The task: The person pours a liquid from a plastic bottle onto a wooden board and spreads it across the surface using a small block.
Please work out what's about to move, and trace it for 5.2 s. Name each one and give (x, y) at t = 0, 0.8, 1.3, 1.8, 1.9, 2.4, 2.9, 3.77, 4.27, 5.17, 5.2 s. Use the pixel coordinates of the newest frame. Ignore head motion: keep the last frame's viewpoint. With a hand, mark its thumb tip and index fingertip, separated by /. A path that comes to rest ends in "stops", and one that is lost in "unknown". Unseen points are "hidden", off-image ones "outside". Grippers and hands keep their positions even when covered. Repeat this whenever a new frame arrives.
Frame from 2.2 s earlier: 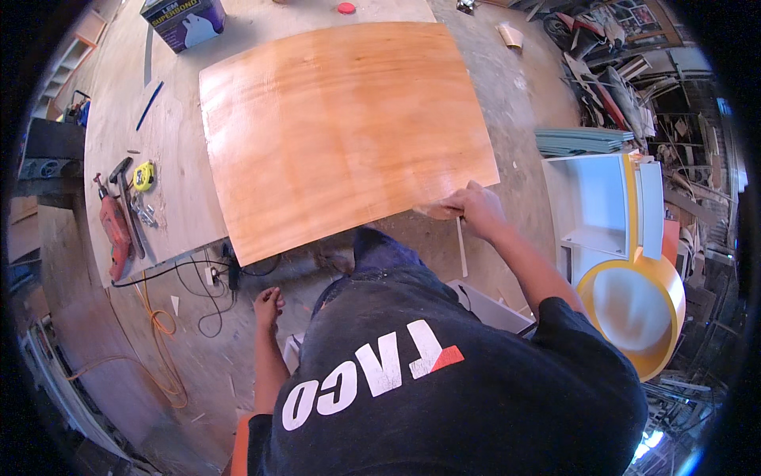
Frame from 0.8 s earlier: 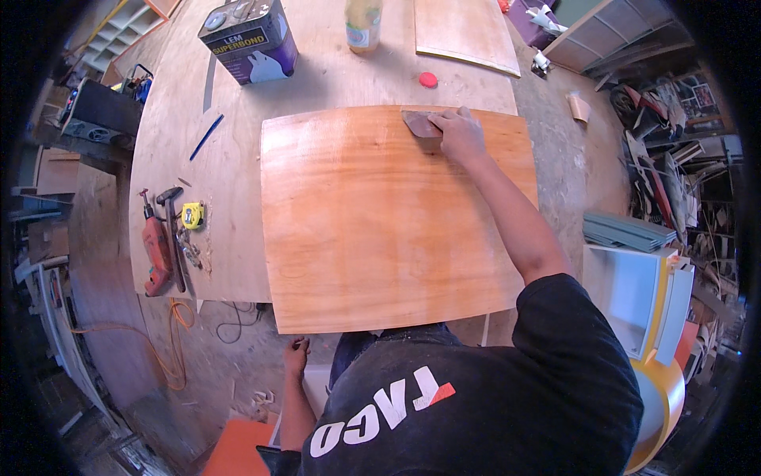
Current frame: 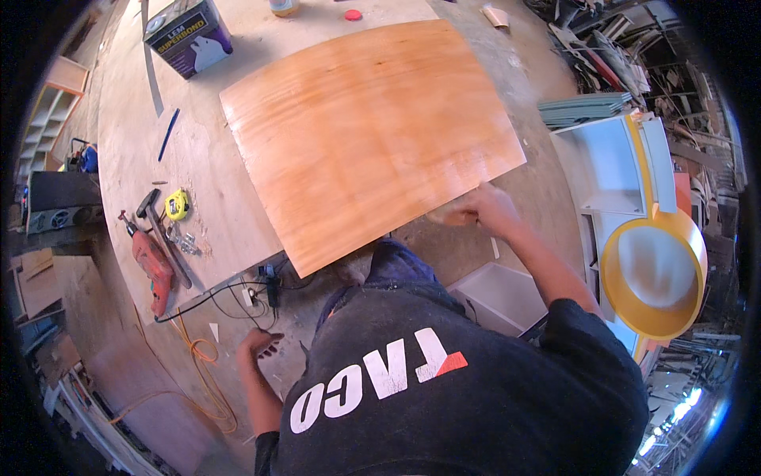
rusty metal scraper: (452, 215) (536, 176) (539, 191) (543, 179) (539, 183) (538, 172) stops
clear plastic bottle of yellow glue: (283, 6) (283, 6) outside (203, 3) (195, 25) (192, 104) (220, 29) (238, 19) (247, 15) stops
left hand: (281, 334)/(275, 344) outside outside outside outside (229, 122)/(223, 69) (253, 54)/(258, 23) unknown
right hand: (472, 217)/(462, 212) (532, 187)/(537, 180) (538, 198)/(544, 194) (536, 190)/(539, 188) (533, 194)/(537, 192) (532, 181)/(533, 180) (539, 180)/(539, 180) (538, 177)/(538, 175) stops

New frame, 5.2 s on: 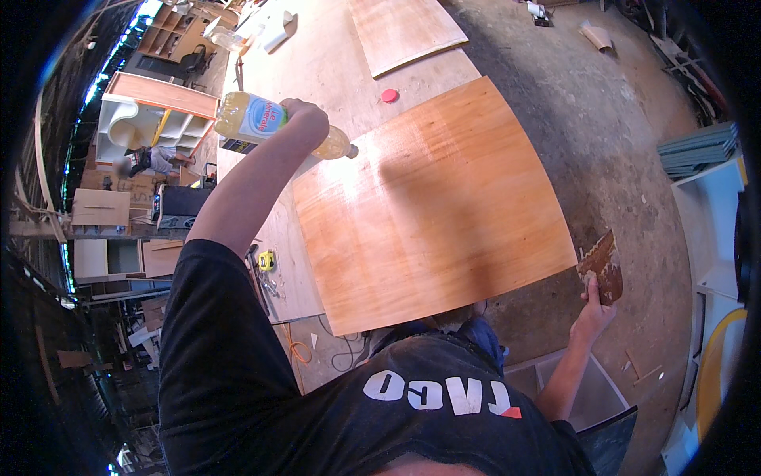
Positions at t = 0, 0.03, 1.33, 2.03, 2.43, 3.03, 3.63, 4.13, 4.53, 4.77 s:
rusty metal scraper: (601, 267) (601, 267) (602, 266) (601, 268) (601, 268) (527, 214) (345, 189) (377, 157) (401, 187) (437, 252)
clear plastic bottle of yellow glue: (284, 127) (284, 127) (289, 125) (291, 126) (294, 127) (292, 181) (308, 198) (244, 238) (245, 254) (249, 246)
left hand: (298, 158)/(306, 130) (299, 157)/(306, 130) (304, 149)/(310, 127) (306, 149)/(312, 127) (308, 149)/(316, 127) (298, 195)/(301, 166) (285, 222)/(292, 191) (240, 244)/(229, 227) (242, 259)/(229, 245) (245, 254)/(232, 242)
right hand: (593, 278)/(598, 272) (593, 278)/(598, 273) (594, 280)/(597, 276) (593, 281)/(597, 275) (593, 281)/(596, 276) (527, 232)/(527, 220) (365, 194)/(349, 179) (391, 159)/(382, 151) (416, 179)/(410, 178) (449, 250)/(444, 244)

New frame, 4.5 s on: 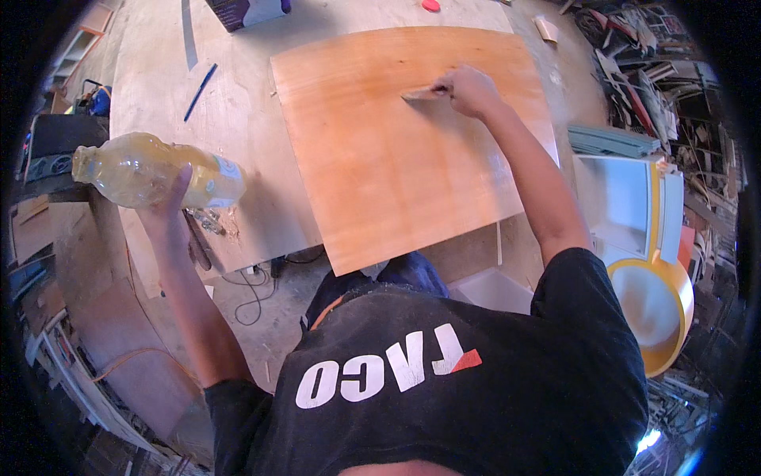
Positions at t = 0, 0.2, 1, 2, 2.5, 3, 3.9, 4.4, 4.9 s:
rusty metal scraper: (424, 94) (462, 169) (408, 62) (381, 44) (421, 160) (445, 250) (339, 53) (344, 47) (349, 60)
clear plastic bottle of yellow glue: (160, 174) (165, 165) (191, 159) (196, 116) (206, 105) (213, 99) stops
left hand: (187, 168)/(156, 147) (191, 158)/(159, 143) (222, 158)/(186, 147) (229, 106)/(199, 100) (241, 96)/(185, 84) (251, 99)/(174, 90) (299, 295)/(280, 289) (300, 314)/(288, 311) (285, 313)/(273, 308)
right hand: (451, 92)/(438, 88) (479, 169)/(471, 162) (429, 72)/(415, 55) (407, 49)/(390, 37) (442, 158)/(433, 153) (472, 256)/(456, 245) (359, 54)/(347, 43) (362, 52)/(351, 40) (381, 60)/(365, 57)

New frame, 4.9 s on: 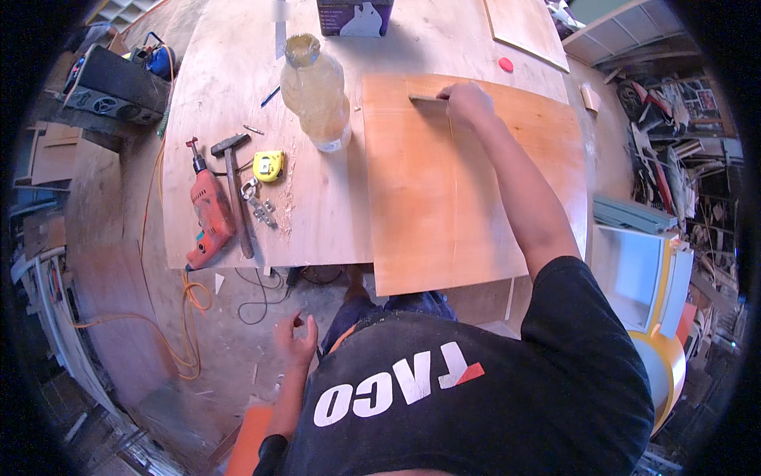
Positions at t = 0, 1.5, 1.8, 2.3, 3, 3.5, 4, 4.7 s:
rusty metal scraper: (429, 99) (411, 88) (431, 75) (362, 81) (375, 102) (418, 127) (392, 147) (371, 188)
clear plastic bottle of yellow glue: (317, 96) (211, 173) (182, 277) (181, 292) (178, 283) (173, 279) (170, 290) (167, 294)
left hand: (310, 320)/(299, 313) (237, 163)/(204, 141) (179, 281)/(162, 250) (173, 299)/(164, 268) (165, 290)/(161, 258) (159, 286)/(156, 253) (147, 302)/(154, 258) (153, 302)/(144, 265)
right hand: (458, 107)/(443, 99) (435, 98)/(428, 90) (438, 87)/(441, 86) (375, 89)/(383, 87) (386, 116)/(391, 115) (431, 136)/(433, 132) (400, 167)/(400, 159) (386, 199)/(382, 189)

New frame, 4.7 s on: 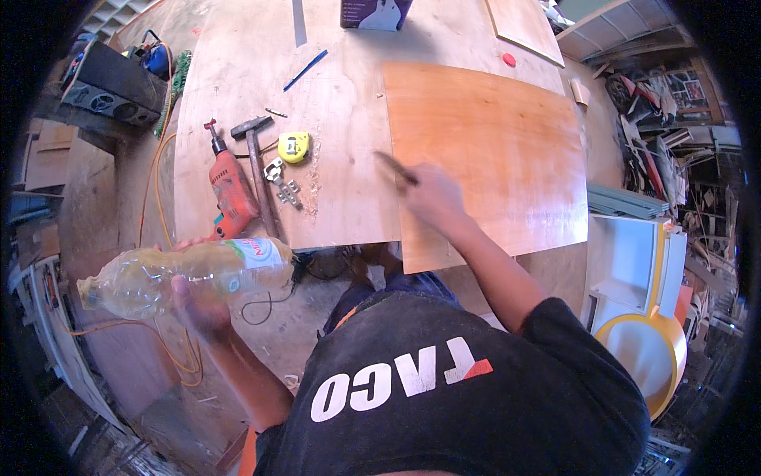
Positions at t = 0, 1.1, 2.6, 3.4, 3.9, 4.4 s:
rusty metal scraper: (397, 169) (470, 209) (550, 218) (547, 218) (544, 218) (540, 219)
clear plastic bottle of yellow glue: (188, 275) (283, 171) hidden hidden hidden hidden
left hand: (176, 280)/(161, 244) (315, 207)/(284, 159) unknown
right hand: (412, 180)/(407, 170) (483, 227)/(481, 214) (552, 226)/(546, 218) (549, 226)/(543, 218) (545, 226)/(540, 220) (541, 228)/(535, 222)

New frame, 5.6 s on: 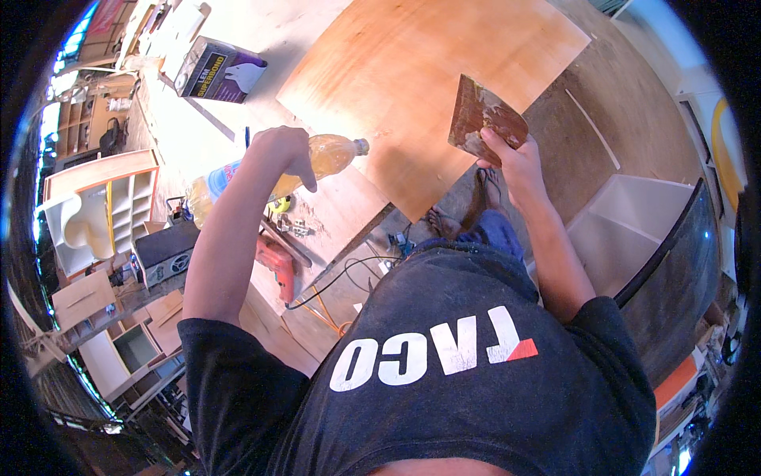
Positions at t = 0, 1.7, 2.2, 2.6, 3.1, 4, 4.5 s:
rusty metal scraper: (485, 120) (467, 119) (467, 121) (440, 128) (417, 147) (407, 147) (392, 142)
clear plastic bottle of yellow glue: (278, 170) (290, 167) (295, 170) (309, 173) (313, 183) (238, 157) (253, 153)
left hand: (308, 192)/(296, 158) (304, 191)/(300, 154) (313, 192)/(306, 156) (321, 193)/(315, 161) (324, 198)/(319, 167) (259, 164)/(241, 136) (277, 148)/(249, 142)
right hand: (484, 131)/(483, 123) (469, 129)/(468, 120) (466, 131)/(464, 124) (461, 148)/(445, 119) (443, 164)/(419, 140) (429, 156)/(413, 141) (408, 151)/(404, 144)

